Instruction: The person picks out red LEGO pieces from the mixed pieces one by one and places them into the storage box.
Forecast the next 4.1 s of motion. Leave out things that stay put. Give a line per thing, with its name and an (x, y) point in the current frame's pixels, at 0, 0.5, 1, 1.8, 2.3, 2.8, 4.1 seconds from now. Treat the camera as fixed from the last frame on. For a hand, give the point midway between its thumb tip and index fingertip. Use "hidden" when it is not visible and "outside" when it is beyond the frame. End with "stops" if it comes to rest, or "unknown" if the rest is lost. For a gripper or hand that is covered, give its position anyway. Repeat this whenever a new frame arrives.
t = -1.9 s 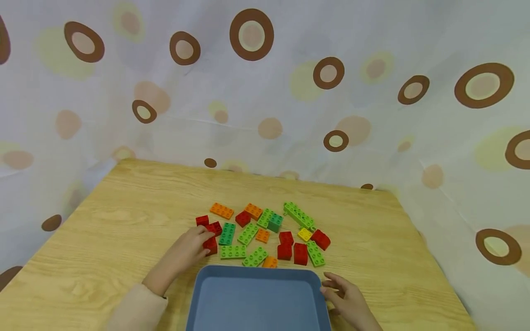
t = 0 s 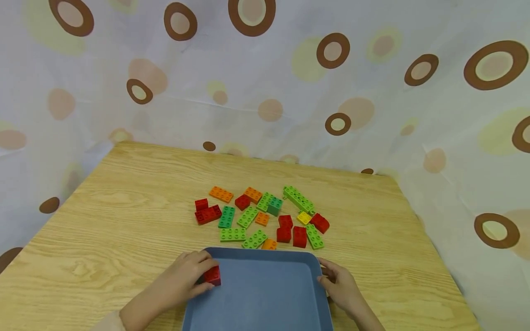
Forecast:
small red LEGO brick: (201, 204) (201, 204) (201, 205) (221, 205) (246, 259) (242, 273) (240, 271)
left hand: (225, 270) (215, 212) (212, 203) (232, 204) (256, 255) (252, 268) (217, 213)

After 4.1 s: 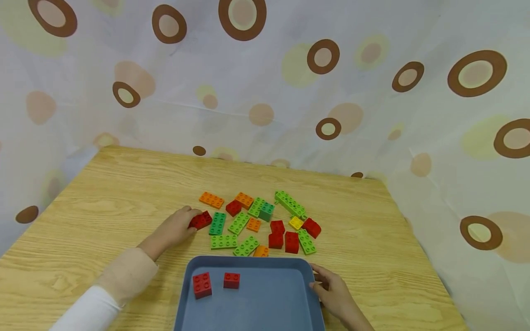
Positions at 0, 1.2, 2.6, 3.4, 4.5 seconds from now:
long red LEGO brick: (200, 221) (226, 227) (252, 267) (251, 312) (251, 313)
left hand: (208, 219) (234, 226) (259, 265) (257, 308) (266, 297)

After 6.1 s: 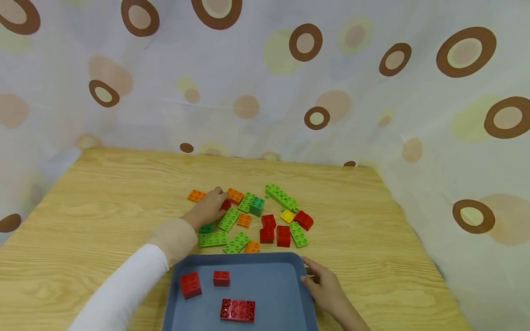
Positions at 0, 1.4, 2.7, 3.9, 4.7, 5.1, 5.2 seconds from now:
red square LEGO brick: (225, 204) (242, 216) (260, 279) (256, 281) stops
left hand: (236, 204) (252, 216) (269, 277) (272, 278) (284, 232) (279, 235) (278, 234)

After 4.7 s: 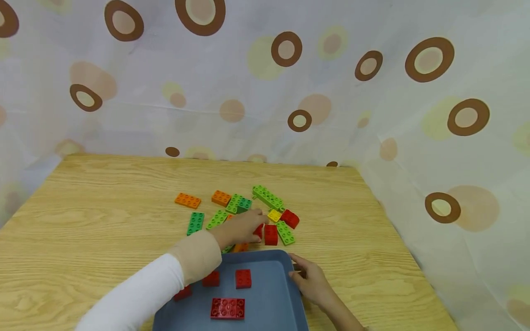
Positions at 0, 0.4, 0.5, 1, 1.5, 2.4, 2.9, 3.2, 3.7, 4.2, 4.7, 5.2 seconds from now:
red sloped LEGO brick: (258, 233) (258, 233) (258, 233) (258, 237) (259, 232) (274, 256) (271, 278) (270, 282) (270, 282) (269, 277) stops
left hand: (271, 230) (267, 233) (266, 233) (266, 233) (268, 230) (284, 253) (280, 276) (279, 279) (281, 278) (277, 236) (264, 221) (268, 222)

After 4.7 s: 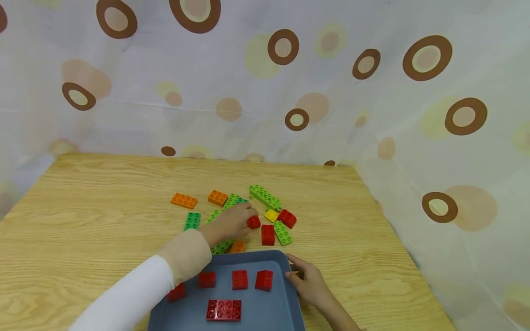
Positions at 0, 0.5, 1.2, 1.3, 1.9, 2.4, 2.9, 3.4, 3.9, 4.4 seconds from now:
red square LEGO brick: (253, 222) (255, 224) (255, 225) (255, 225) (257, 225) (267, 242) (279, 276) (280, 307) (275, 317) (275, 316)
left hand: (261, 221) (265, 222) (263, 222) (262, 223) (264, 226) (273, 241) (286, 275) (285, 305) (282, 313) (288, 308)

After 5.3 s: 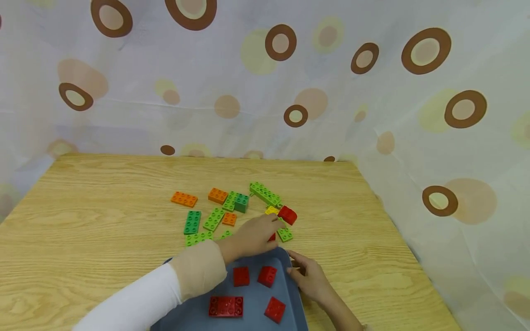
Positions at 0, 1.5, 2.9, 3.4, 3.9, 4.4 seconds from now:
red curved LEGO brick: (272, 237) hidden (273, 230) (273, 270) hidden hidden
left hand: (288, 233) (281, 229) (284, 231) (287, 269) (280, 313) outside

